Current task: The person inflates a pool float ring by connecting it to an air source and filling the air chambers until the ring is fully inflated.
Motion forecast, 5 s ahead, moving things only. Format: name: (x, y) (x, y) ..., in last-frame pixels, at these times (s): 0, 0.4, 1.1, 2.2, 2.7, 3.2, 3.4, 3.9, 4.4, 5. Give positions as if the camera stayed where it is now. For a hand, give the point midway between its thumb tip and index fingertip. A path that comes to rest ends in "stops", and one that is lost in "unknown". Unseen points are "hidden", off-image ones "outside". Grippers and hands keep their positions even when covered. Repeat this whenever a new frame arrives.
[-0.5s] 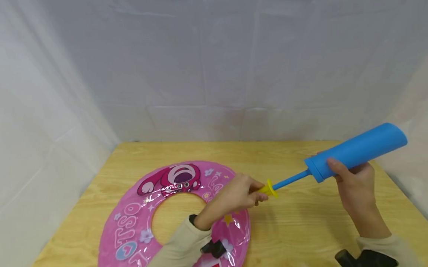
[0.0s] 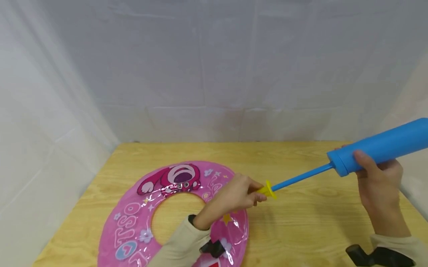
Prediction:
blue hand pump with yellow nozzle: (375, 148) (363, 151) (315, 168) (341, 158) (369, 152) (375, 150) (368, 149) (333, 159) (304, 173) (315, 165)
right hand: (353, 146) (336, 149) (289, 167) (316, 157) (346, 150) unknown

